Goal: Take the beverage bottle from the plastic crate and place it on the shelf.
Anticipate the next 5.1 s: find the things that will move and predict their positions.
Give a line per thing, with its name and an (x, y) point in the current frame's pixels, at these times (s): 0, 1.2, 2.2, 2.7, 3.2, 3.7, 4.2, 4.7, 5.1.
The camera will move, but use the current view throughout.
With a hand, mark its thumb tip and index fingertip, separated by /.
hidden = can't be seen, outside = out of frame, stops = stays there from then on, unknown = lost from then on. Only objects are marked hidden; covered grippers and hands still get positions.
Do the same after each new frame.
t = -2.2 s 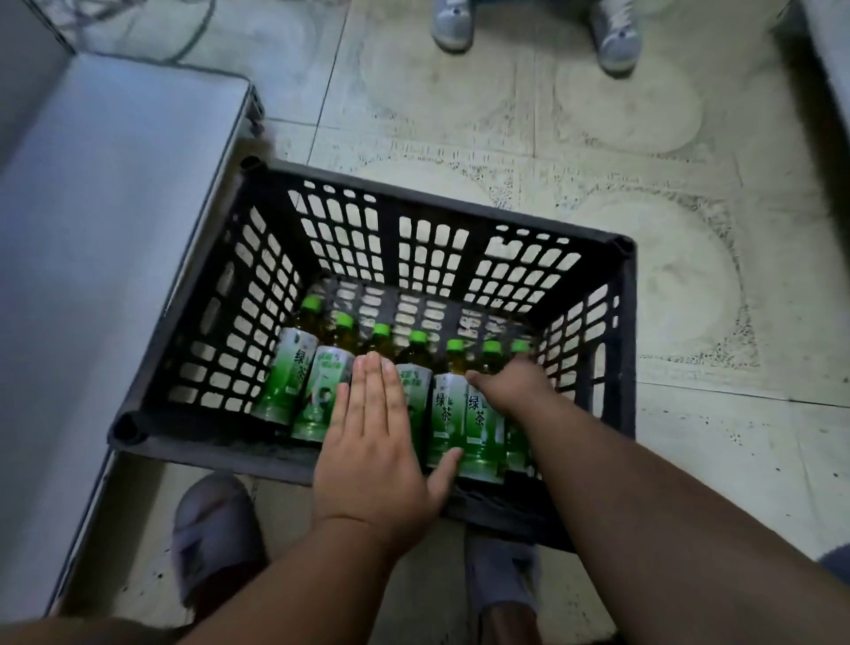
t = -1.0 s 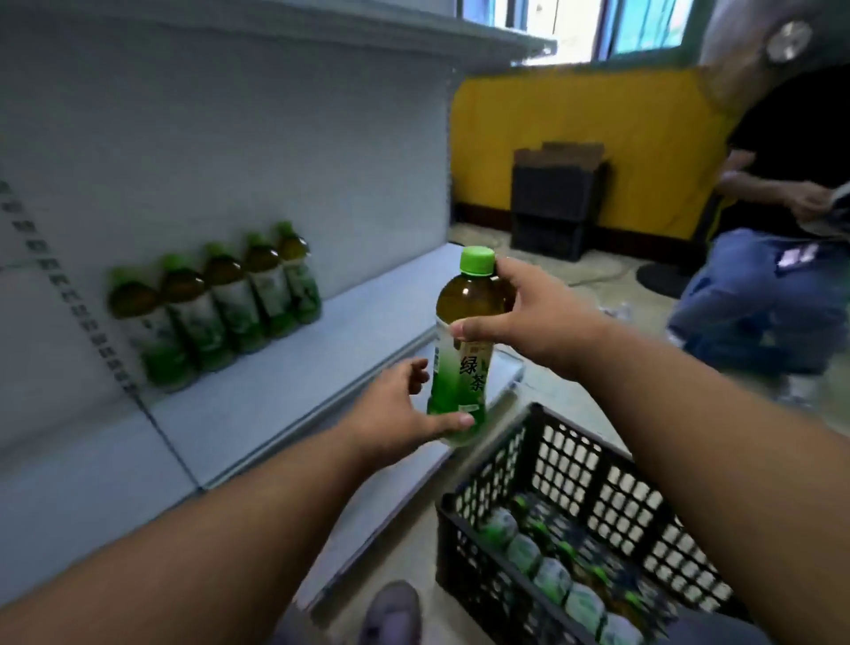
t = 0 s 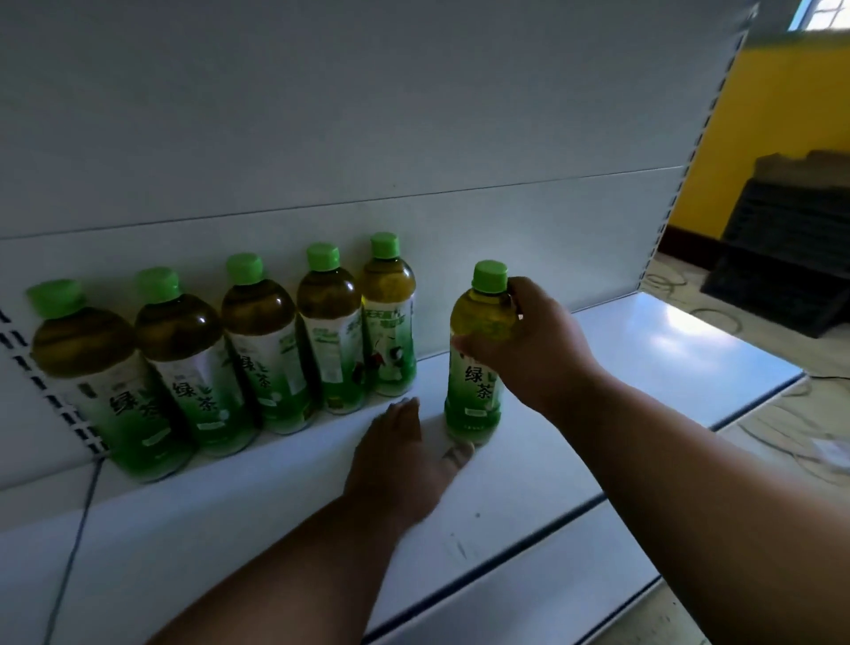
green tea bottle: (478, 352) (438, 306) stops
green tea bottle: outside outside outside outside outside hidden hidden (13, 582) (72, 507)
right hand: (452, 339)/(483, 298) (445, 380)/(479, 329) unknown

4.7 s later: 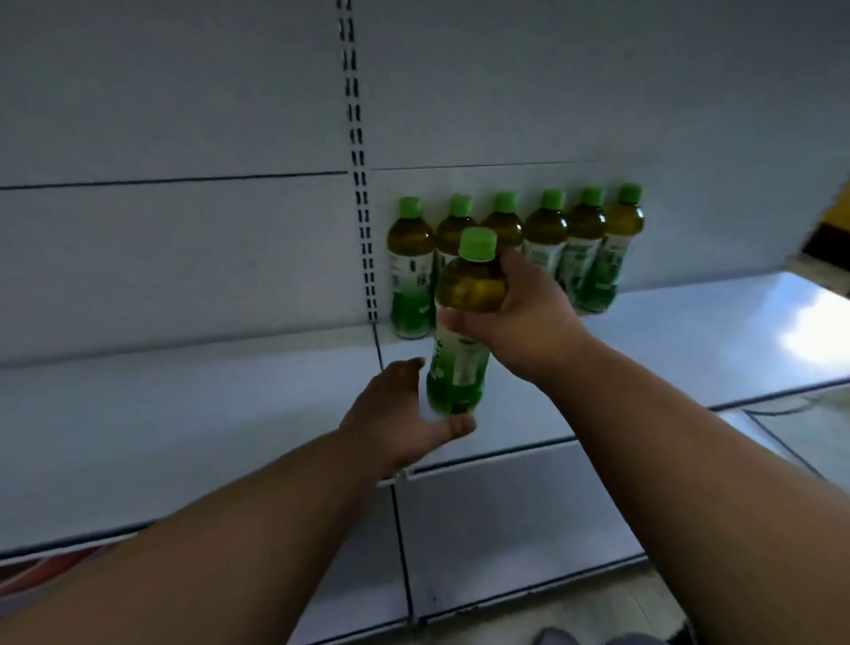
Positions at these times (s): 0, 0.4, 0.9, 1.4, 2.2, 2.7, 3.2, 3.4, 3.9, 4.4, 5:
green tea bottle: (465, 323) (450, 311) (431, 288) stops
green tea bottle: outside outside outside outside outside outside outside outside outside (569, 328) (496, 305)
left hand: (478, 421)/(421, 352) (463, 403)/(407, 350) (462, 406)/(403, 349) (587, 502)/(559, 428) outside outside outside outside outside/(836, 584) (549, 421)/(490, 356) (509, 410)/(451, 360)
right hand: (438, 316)/(460, 269) (429, 328)/(458, 284) (417, 318)/(444, 292) (604, 485)/(637, 420) outside outside outside outside outside (537, 323)/(560, 281) (479, 329)/(500, 308)

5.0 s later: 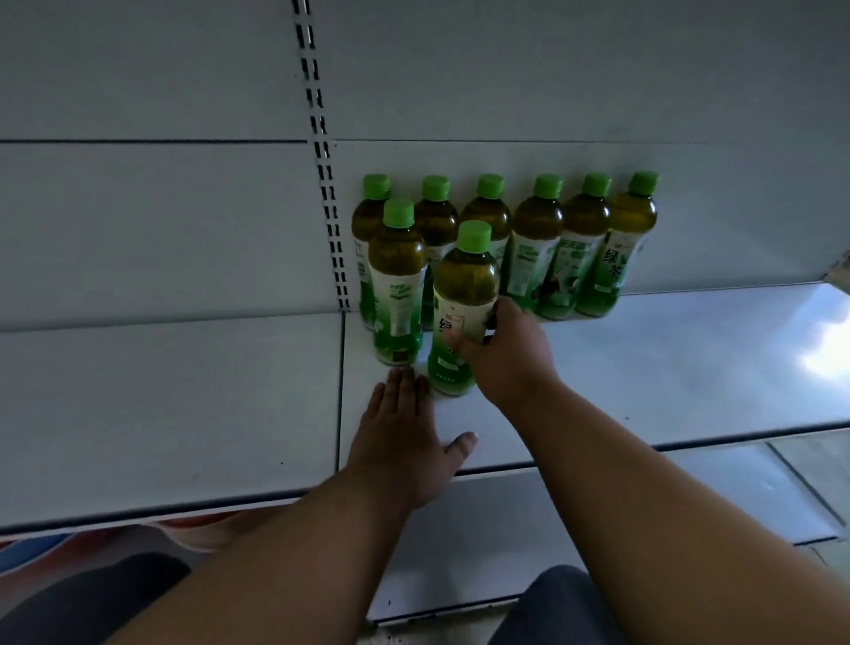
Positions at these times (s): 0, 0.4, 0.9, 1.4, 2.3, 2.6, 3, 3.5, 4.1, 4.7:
green tea bottle: (461, 310) (450, 280) stops
green tea bottle: outside outside outside outside outside outside outside outside (535, 324) (510, 303)
left hand: (472, 428)/(417, 362) (472, 428)/(419, 364) (578, 523)/(543, 425) outside outside outside outside outside (511, 426)/(469, 361) (509, 429)/(470, 365)
right hand: (444, 334)/(475, 310) (437, 307)/(470, 283) (602, 520)/(645, 437) outside outside outside outside outside (507, 323)/(551, 266) (487, 319)/(545, 276)

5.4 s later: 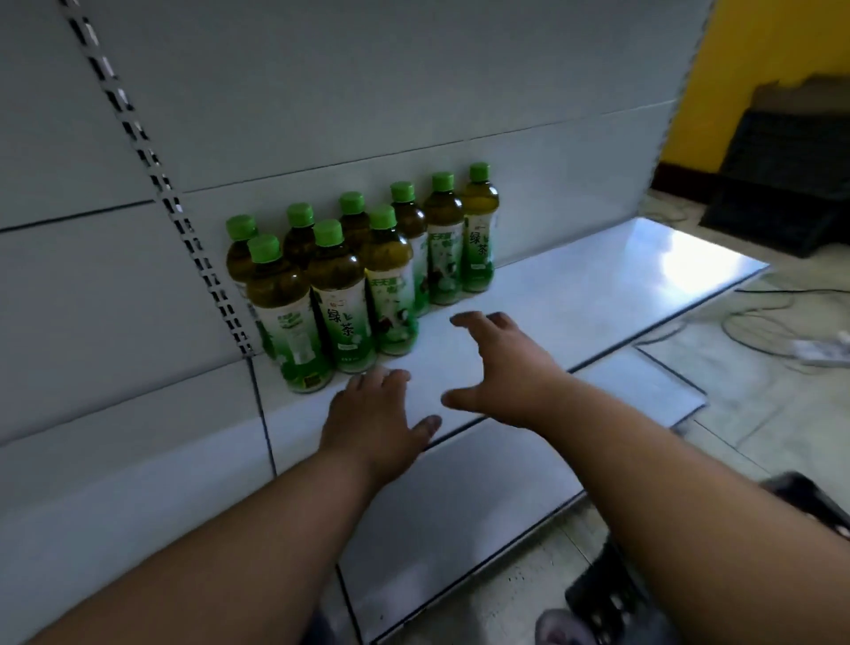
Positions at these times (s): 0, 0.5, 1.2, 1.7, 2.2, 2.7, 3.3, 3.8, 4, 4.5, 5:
green tea bottle: outside outside outside outside outside outside (517, 288) (475, 300) (445, 282) (436, 265) (434, 268)
left hand: (438, 412)/(405, 367) outside/(797, 628) outside outside/(805, 631) outside outside/(681, 460) (505, 401)/(436, 347) (476, 380)/(416, 345) (475, 381)/(416, 346) (475, 384)/(418, 349) (722, 499)/(667, 430)
right hand: (439, 395)/(455, 311) outside outside outside outside (789, 443)/outside (480, 278)/(513, 218) (461, 329)/(480, 291) (439, 311)/(459, 281) (433, 304)/(462, 255) (775, 481)/(792, 412)

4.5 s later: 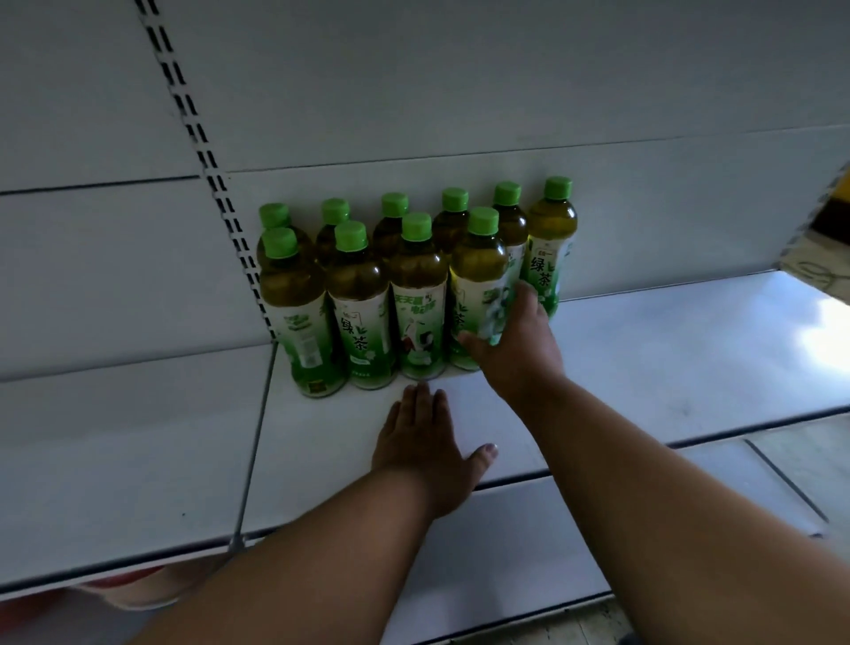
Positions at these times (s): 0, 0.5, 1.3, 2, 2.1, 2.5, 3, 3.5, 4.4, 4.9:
green tea bottle: outside outside outside outside outside outside (796, 533) (573, 340) (528, 283) (527, 286)
left hand: (489, 439)/(438, 379) outside/(727, 605) outside outside outside outside outside/(657, 506) (555, 442)/(495, 367) (535, 427)/(492, 367) (725, 547)/(673, 437)
right hand: (461, 335)/(511, 284) outside outside outside outside outside (761, 517)/(848, 430) (547, 336)/(564, 295) (510, 294)/(553, 259) (771, 495)/(837, 418)

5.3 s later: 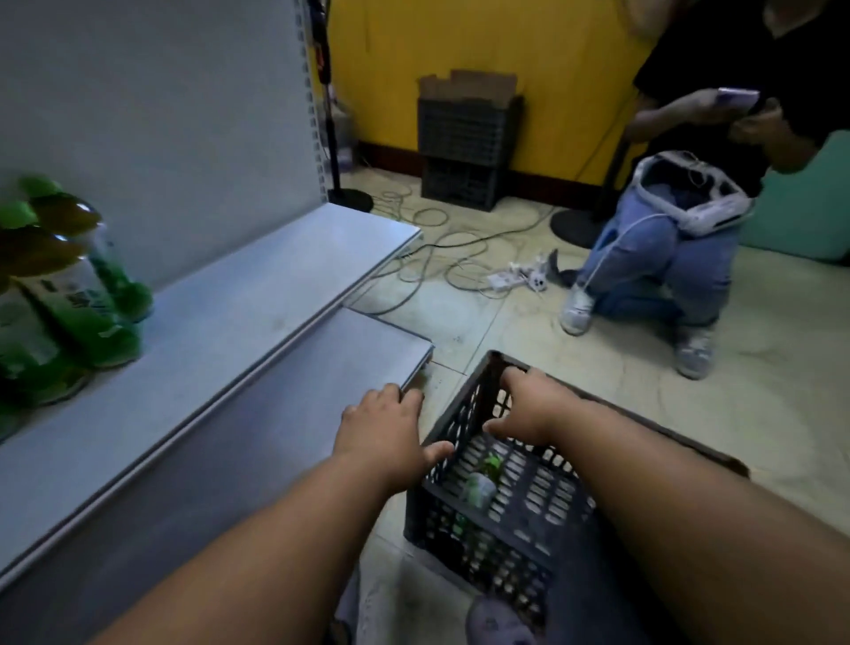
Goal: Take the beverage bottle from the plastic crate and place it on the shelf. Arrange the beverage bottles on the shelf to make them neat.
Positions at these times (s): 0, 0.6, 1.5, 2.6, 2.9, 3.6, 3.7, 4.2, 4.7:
green tea bottle: (479, 489) (490, 487) (513, 428) (182, 279) (151, 282) (129, 260) stops
left hand: (454, 440)/(420, 393) (504, 459)/(472, 405) (506, 454)/(474, 401) (224, 332)/(152, 313) (213, 361)/(136, 346) (208, 360)/(135, 344) (209, 360)/(135, 344) (112, 392)/(41, 381) outside
right hand: (480, 425)/(502, 386) (490, 463)/(517, 469) (502, 415)/(516, 399) (165, 287)/(147, 236) (132, 298)/(146, 232) (136, 291)/(152, 261) (136, 291)/(152, 261) (44, 355)/(53, 299) outside

